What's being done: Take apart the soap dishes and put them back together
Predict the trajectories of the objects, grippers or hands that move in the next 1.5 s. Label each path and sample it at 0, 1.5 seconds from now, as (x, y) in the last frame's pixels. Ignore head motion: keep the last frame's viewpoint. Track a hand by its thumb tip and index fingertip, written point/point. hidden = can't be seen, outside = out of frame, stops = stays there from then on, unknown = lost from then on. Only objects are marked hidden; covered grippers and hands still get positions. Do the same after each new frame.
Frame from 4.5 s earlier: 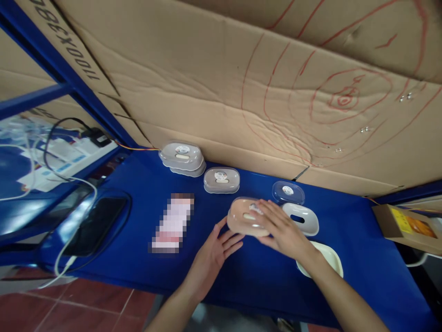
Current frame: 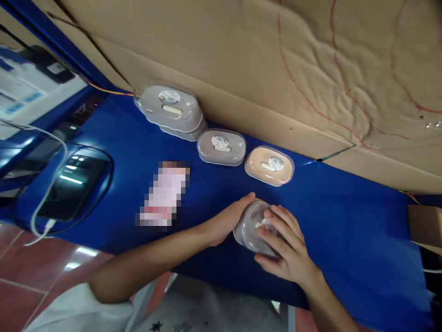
left hand: (262, 191)/(273, 208) (254, 187)/(267, 198)

